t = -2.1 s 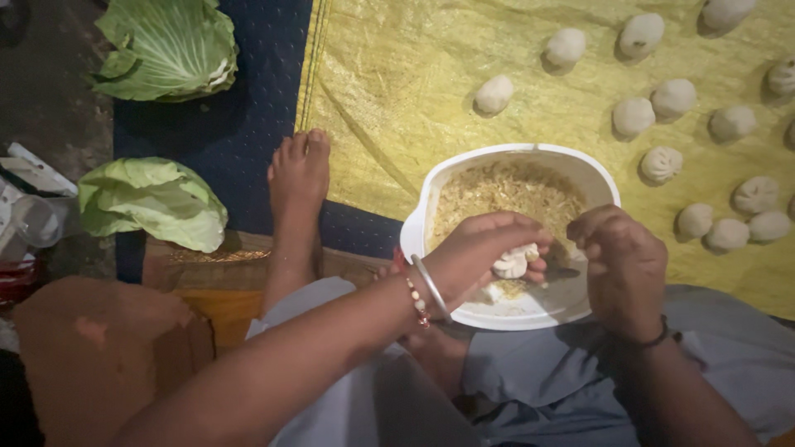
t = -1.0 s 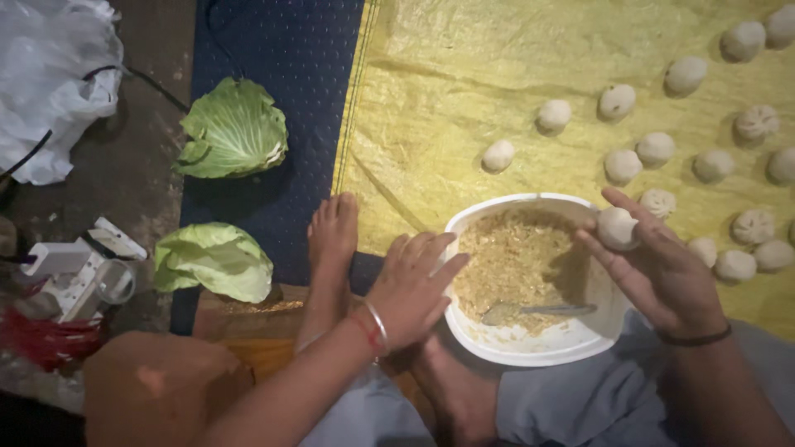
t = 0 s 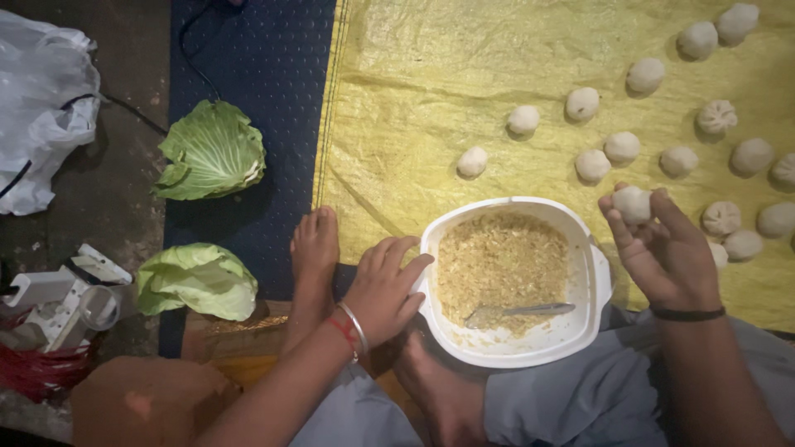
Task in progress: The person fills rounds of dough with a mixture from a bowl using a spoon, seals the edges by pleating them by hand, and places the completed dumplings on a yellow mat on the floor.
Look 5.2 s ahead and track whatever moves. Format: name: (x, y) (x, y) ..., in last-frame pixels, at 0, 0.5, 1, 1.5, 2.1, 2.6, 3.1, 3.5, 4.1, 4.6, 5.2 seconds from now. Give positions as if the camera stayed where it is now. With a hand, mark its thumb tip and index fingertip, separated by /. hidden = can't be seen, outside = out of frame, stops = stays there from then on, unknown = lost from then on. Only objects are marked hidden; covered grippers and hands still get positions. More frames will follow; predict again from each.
pleated dumpling: (632, 205) (627, 208) (626, 207) (630, 192) (587, 155) (561, 137) stops
metal spoon: (518, 312) (518, 312) (518, 312) (518, 312) (518, 312) (518, 312) (518, 312) (507, 313) (508, 314) (505, 323) (555, 307)
right hand: (663, 193)/(636, 192) (656, 195)/(632, 193) (667, 189)/(649, 185) (706, 184)/(633, 167) (710, 164)/(604, 148) (729, 156)/(637, 135) (672, 186)/(649, 192) (537, 312)/(533, 303) (548, 318)/(533, 313) (539, 343)/(522, 323) (592, 312)/(588, 299)

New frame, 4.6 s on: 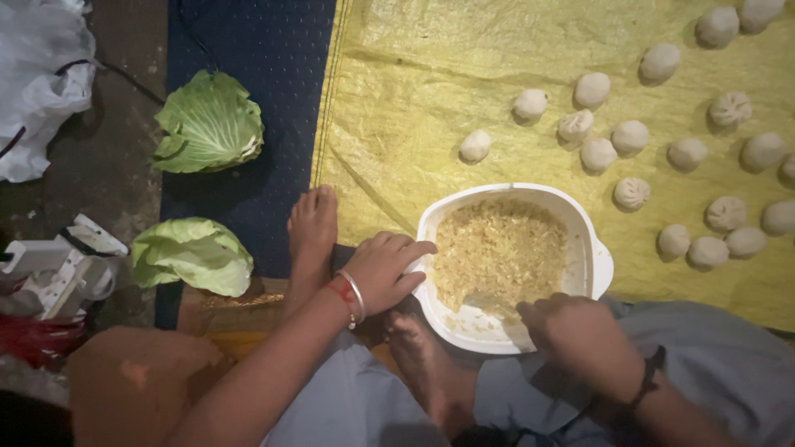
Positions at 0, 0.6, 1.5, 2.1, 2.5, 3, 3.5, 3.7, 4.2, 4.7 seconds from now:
metal spoon: (507, 309) (559, 295) (518, 296) (530, 295) (529, 263) (485, 252) (463, 236) (468, 235) (496, 305) (478, 285)
right hand: (539, 330)/(523, 310) (594, 301)/(590, 289) (527, 283)/(540, 281) (551, 293)/(559, 295) (568, 276)/(573, 279) (512, 262)/(540, 266) (513, 258)/(484, 229) (517, 255)/(481, 232) (541, 322)/(502, 293) (521, 297)/(493, 281)

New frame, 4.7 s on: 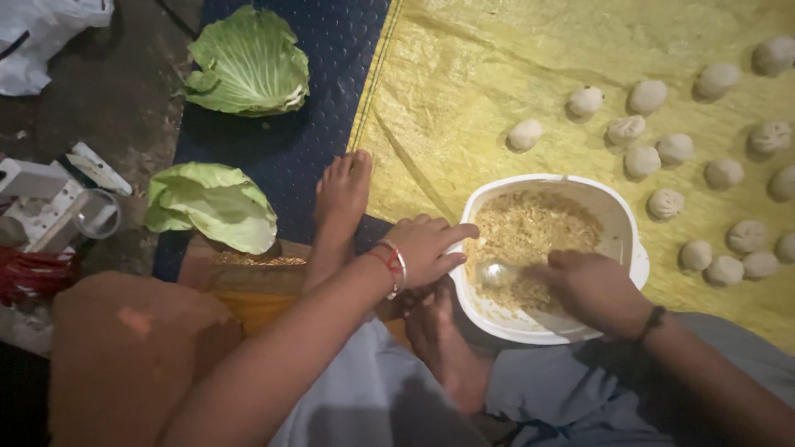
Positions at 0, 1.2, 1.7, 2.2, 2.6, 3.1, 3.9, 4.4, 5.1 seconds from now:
metal spoon: (522, 272) (554, 216) (549, 217) (579, 235) (544, 235) (573, 223) (534, 311) (537, 318) (588, 312)
left hand: (468, 259)/(481, 230) (461, 260)/(477, 233) (463, 261)/(477, 233) (465, 262)/(464, 249) (460, 268)/(459, 259) (458, 268)/(462, 261) stops
right hand: (555, 290)/(527, 271) (577, 253)/(560, 227) (568, 257)/(553, 228) (569, 268)/(571, 245) (551, 271)/(549, 241) (587, 259)/(574, 228) (571, 335)/(545, 296) (565, 346)/(549, 308) (609, 354)/(598, 321)

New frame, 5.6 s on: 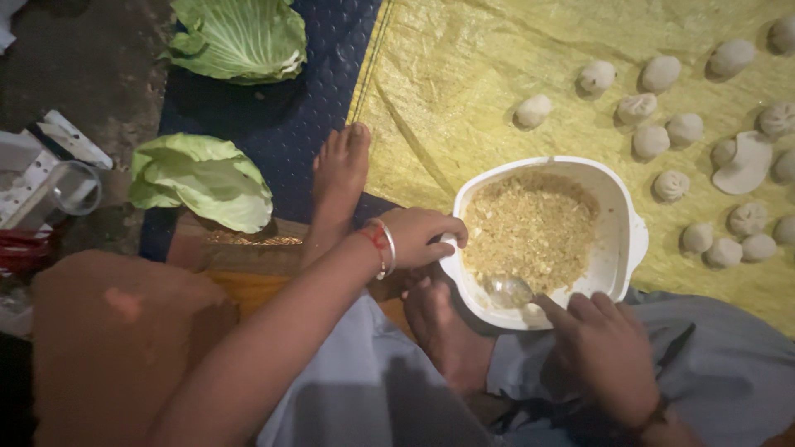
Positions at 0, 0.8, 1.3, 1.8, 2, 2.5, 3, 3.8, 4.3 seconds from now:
metal spoon: (530, 299) (606, 261) (594, 251) (622, 246) (636, 254) (640, 245) (640, 245) (640, 245) hidden
flat round dough wrapper: (744, 163) (744, 163) (744, 163) (744, 163) (744, 163) (746, 158) (717, 161) (509, 211) (561, 222)
left hand: (449, 252)/(457, 244) (446, 251)/(454, 243) (445, 251)/(454, 244) (443, 252)/(453, 243) (452, 243)/(456, 241) (453, 239)/(454, 240) (482, 219)/(474, 208) (503, 201)/(502, 189) (513, 247)/(522, 217)
right hand: (564, 343)/(544, 299) (613, 278)/(586, 258) (599, 269)/(574, 251) (598, 266)/(578, 253) (632, 260)/(620, 255) (698, 187)/(722, 192) (730, 192)/(730, 188) (539, 212)/(512, 212) (604, 199)/(570, 184)

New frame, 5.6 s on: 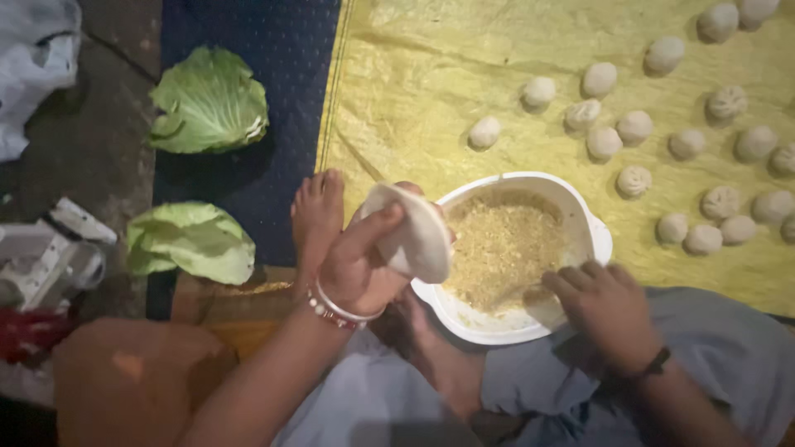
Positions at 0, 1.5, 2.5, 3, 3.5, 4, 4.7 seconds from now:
metal spoon: (544, 293) (523, 261) (549, 288) (517, 314) (540, 294) (501, 318) (519, 270)
flat round dough wrapper: (411, 233) (463, 254) (421, 226) (424, 231) (427, 232) (430, 233) (452, 248)
left hand: (393, 207)/(416, 181) (451, 219)/(479, 226) (406, 196)/(430, 200) (416, 208)/(438, 206) (415, 207)/(438, 205) (420, 209)/(443, 209) (440, 218)/(465, 222)
right hand: (565, 299)/(544, 278) (545, 287)/(545, 267) (579, 331)/(558, 285) (547, 332)/(531, 312) (573, 309)/(561, 303) (534, 347)/(513, 315) (542, 306)/(532, 282)

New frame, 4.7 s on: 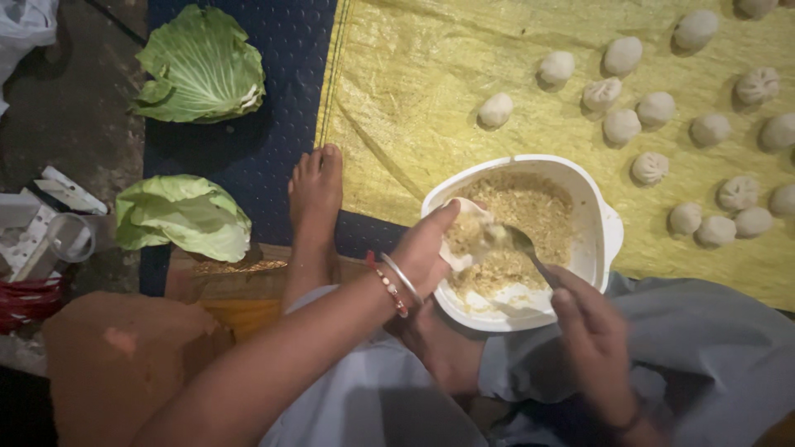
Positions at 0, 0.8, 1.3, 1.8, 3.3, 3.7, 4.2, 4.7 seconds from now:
metal spoon: (535, 260) (537, 295) (538, 323) stops
flat round dough wrapper: (466, 233) (459, 224) (477, 256) (479, 262) (491, 256) stops
left hand: (453, 202)/(478, 207) (454, 200)/(472, 201) (478, 220)/(497, 237) (487, 228)/(513, 241) (497, 258)/(503, 239) (493, 251)/(505, 238) (487, 252)/(497, 239) (490, 250)/(494, 241)
right hand: (554, 298)/(545, 272) (552, 350)/(548, 299) (529, 278)/(523, 241) (514, 267)/(519, 244) (516, 262)/(523, 239) (517, 262)/(520, 247) (510, 269)/(515, 253) (503, 270)/(516, 258)

